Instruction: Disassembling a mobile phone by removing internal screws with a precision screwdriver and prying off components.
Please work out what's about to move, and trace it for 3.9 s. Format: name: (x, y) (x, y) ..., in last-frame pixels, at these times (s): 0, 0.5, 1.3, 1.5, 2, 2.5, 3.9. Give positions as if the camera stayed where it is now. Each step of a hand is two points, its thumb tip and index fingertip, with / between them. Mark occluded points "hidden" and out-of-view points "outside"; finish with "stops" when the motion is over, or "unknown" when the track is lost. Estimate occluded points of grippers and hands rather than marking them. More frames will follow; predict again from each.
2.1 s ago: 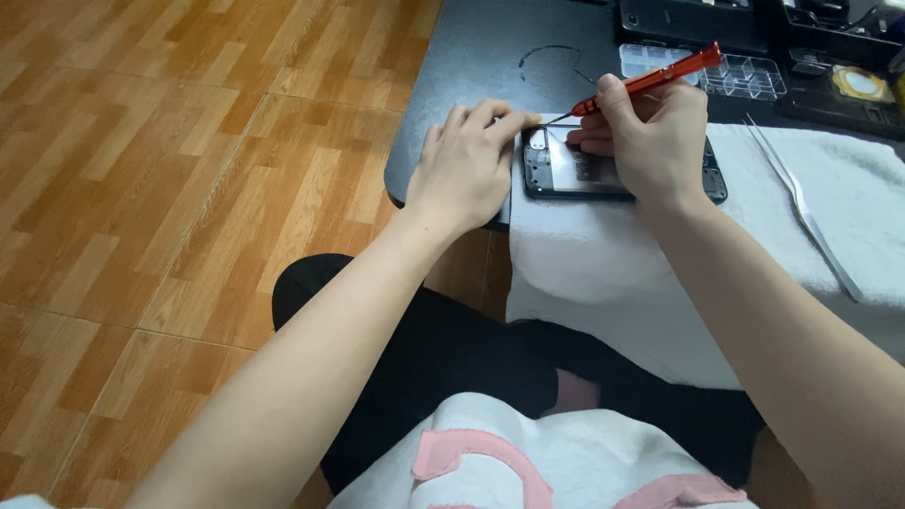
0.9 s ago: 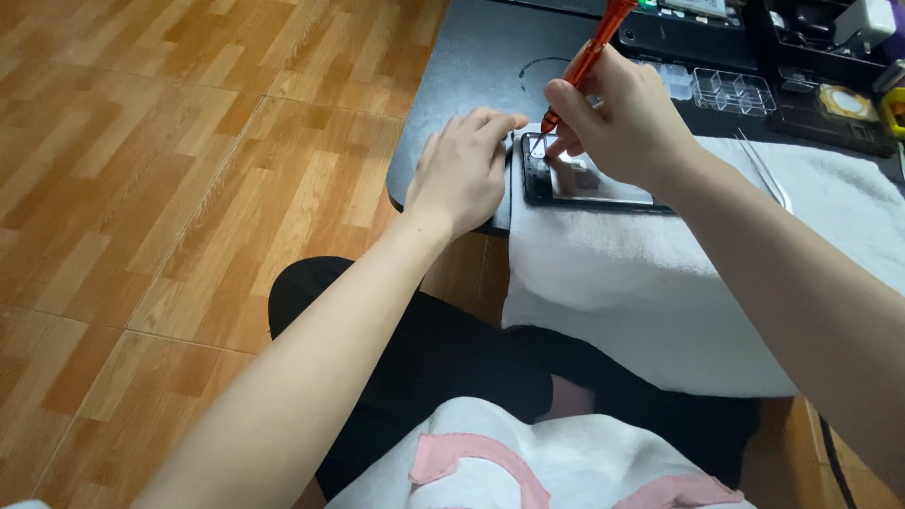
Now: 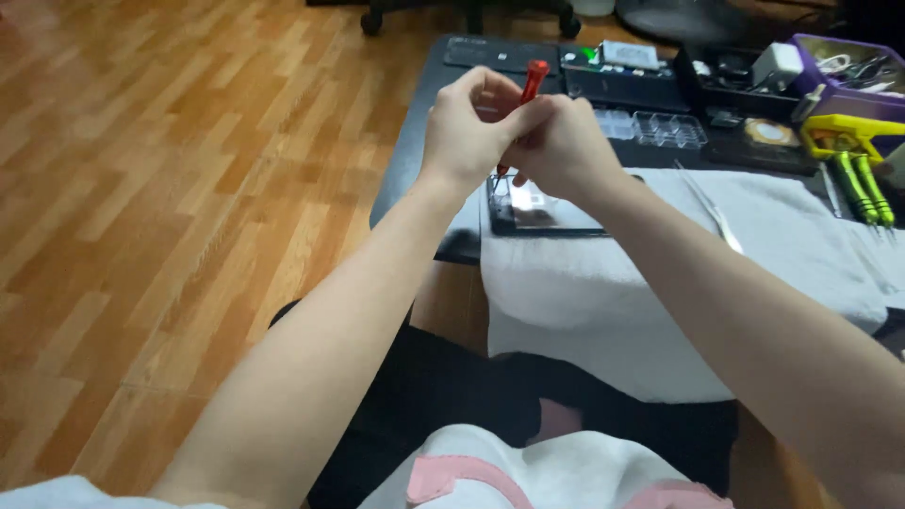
red precision screwdriver: (520, 116) (510, 112) (505, 120) (507, 120) (507, 117) (499, 118) (499, 120)
left hand: (554, 101)/(525, 105) (526, 119)/(512, 108) (527, 112)/(526, 109) (523, 117)/(503, 121) (502, 119)/(528, 131) (509, 117)/(516, 126) (528, 128)/(511, 128)
right hand: (495, 145)/(496, 150) (489, 144)/(494, 143) (474, 176)/(484, 161) (484, 176)/(499, 164) (486, 158)/(478, 142) (479, 160)/(477, 136) (483, 171)/(492, 152)

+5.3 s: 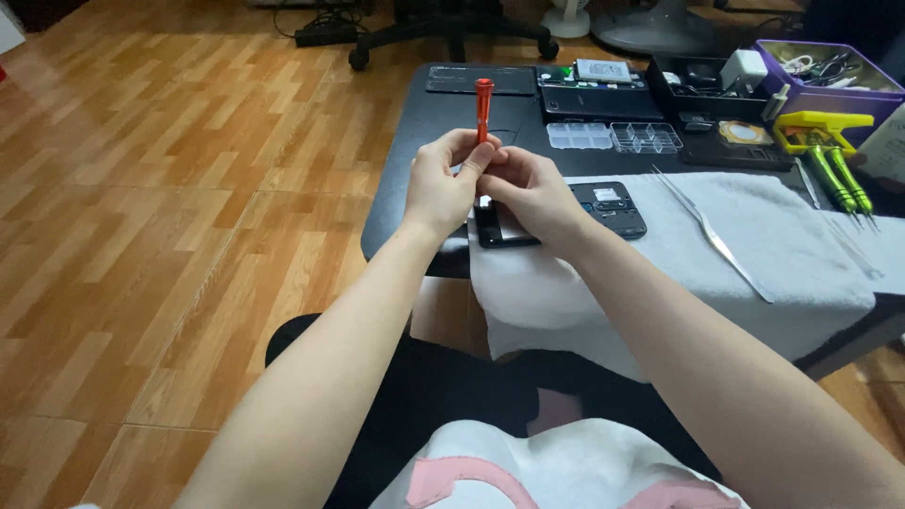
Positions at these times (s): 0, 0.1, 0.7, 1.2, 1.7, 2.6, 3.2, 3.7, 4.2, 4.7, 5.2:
red precision screwdriver: (482, 137) (480, 137) (472, 139) (489, 138) (485, 136) (488, 139) (490, 142) (490, 140) (477, 143) (524, 130) (662, 93)
left hand: (490, 138)/(497, 138) (486, 139)/(500, 140) (502, 129)/(477, 120) (508, 136)/(497, 136) (490, 131)/(504, 143) (510, 141)/(498, 135) (496, 152)/(507, 166) (489, 238)/(476, 170) (491, 235)/(480, 182) (483, 224)/(484, 209) (510, 155)/(512, 123)
right hand: (468, 181)/(465, 167) (469, 179)/(464, 166) (458, 183)/(456, 168) (465, 187)/(478, 174) (471, 179)/(457, 159) (457, 188)/(460, 166) (479, 137)/(465, 131) (470, 142)/(482, 139) (447, 139)/(474, 145) (501, 131)/(507, 148) (675, 84)/(670, 91)

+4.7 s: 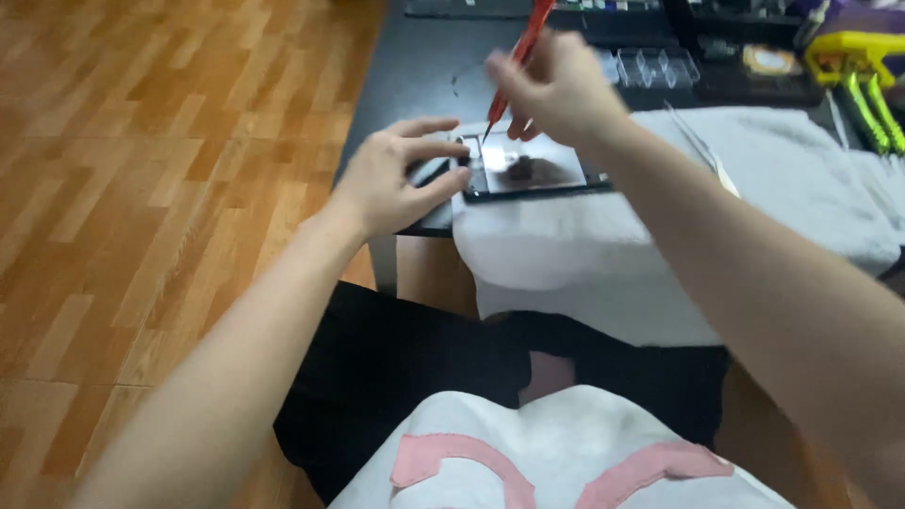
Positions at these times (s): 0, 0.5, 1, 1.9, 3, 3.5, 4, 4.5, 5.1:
red precision screwdriver: (518, 59) (683, 12) (691, 22) (683, 31) (528, 67) (507, 84) (504, 86) (501, 87) (492, 88)
left hand: (469, 174)/(471, 156) (500, 90)/(503, 50) (624, 109)/(628, 70) (625, 95)/(627, 80) (437, 142)/(465, 120) (446, 157)/(464, 136) (443, 157)/(473, 133) (437, 157)/(457, 112) (444, 157)/(463, 126)
right hand: (490, 61)/(498, 83) outside/(693, 8) (676, 26)/(677, 38) (666, 36)/(671, 41) (510, 72)/(516, 86) (485, 105)/(486, 110) (482, 112)/(483, 115) (479, 114)/(483, 116) (472, 115)/(474, 116)

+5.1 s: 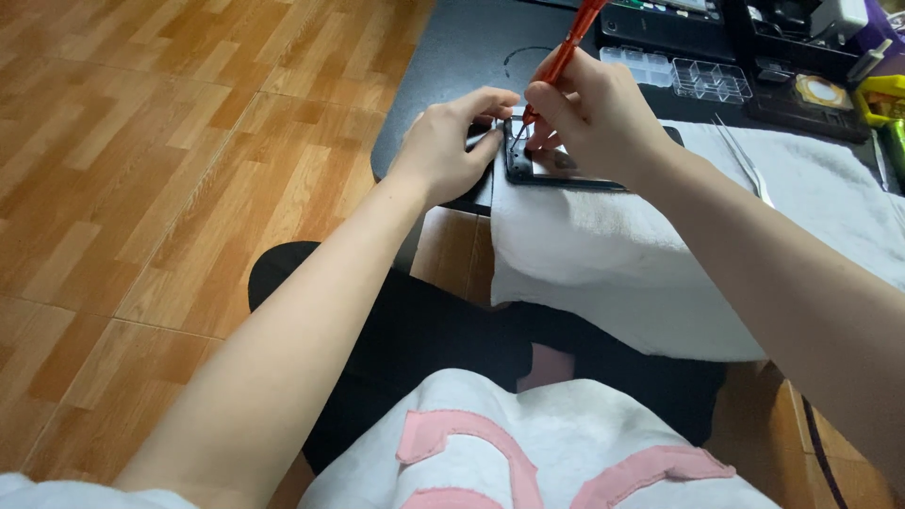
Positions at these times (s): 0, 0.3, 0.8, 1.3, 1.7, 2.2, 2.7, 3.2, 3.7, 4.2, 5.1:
red precision screwdriver: (559, 66) (556, 66) (554, 64) (553, 66) (548, 63) (521, 62) (513, 67) (531, 57) (535, 57) (528, 58) (536, 63)
left hand: (495, 132)/(519, 103) (506, 137)/(517, 99) (507, 137)/(516, 94) (504, 136)/(519, 105) (502, 141)/(520, 119) (529, 129)/(527, 119) (531, 131)/(525, 134) (531, 114)/(535, 118) (540, 124)/(520, 100) (519, 111)/(536, 112) (534, 105)/(553, 103)
right hand: (533, 91)/(534, 93) (533, 92)/(533, 92) (531, 91)/(531, 92) (529, 95)/(531, 97) (523, 97)/(525, 97) (491, 81)/(515, 93) (507, 63)/(505, 57) (502, 56)/(529, 46) (518, 55)/(548, 44) (538, 53)/(505, 20) (542, 50)/(523, 26)

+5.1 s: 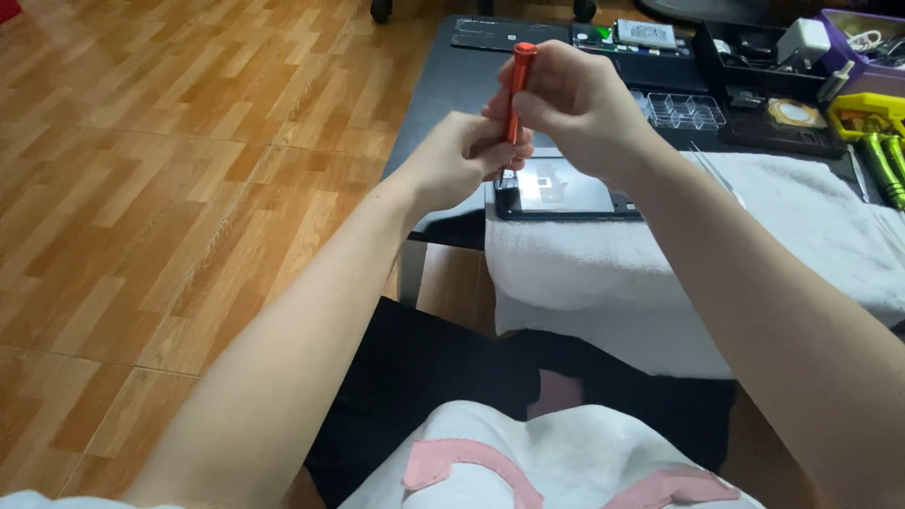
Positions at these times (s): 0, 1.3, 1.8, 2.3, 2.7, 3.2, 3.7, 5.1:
left hand: (517, 148)/(535, 144) (536, 154)/(513, 132) (509, 146)/(531, 143) (532, 147)/(501, 137) (511, 151)/(504, 143) (513, 161)/(511, 145) (526, 155)/(516, 149) (501, 207)/(498, 141)
right hand: (519, 101)/(499, 83) (488, 111)/(516, 104) (514, 110)/(498, 89) (497, 109)/(519, 100) (503, 102)/(488, 66) (500, 106)/(514, 99) (492, 109)/(517, 101) (486, 103)/(519, 131)

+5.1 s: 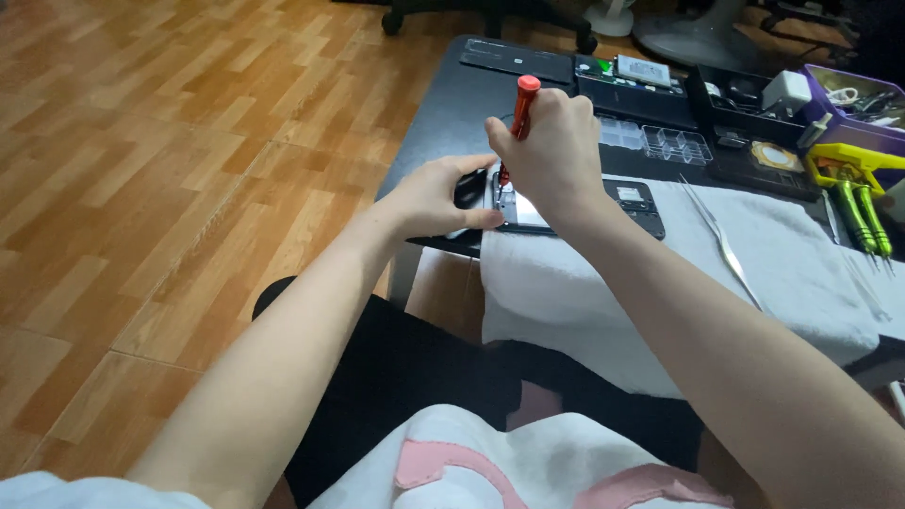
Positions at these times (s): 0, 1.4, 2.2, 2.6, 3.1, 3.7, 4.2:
red precision screwdriver: (515, 137) (713, 114) (696, 113) (708, 114) (725, 147) (731, 155) (729, 156)
left hand: (499, 219)/(501, 156) (538, 145)/(539, 114) (531, 168)/(543, 165) (530, 169)/(543, 165) (548, 168)/(561, 165) (619, 200)/(634, 194) (617, 202)/(637, 194)
right hand: (492, 119)/(522, 148) (705, 102)/(710, 116) (685, 116)/(689, 116) (706, 101)/(703, 113) (710, 142)/(702, 154) (703, 153)/(703, 165) (703, 153)/(702, 169)

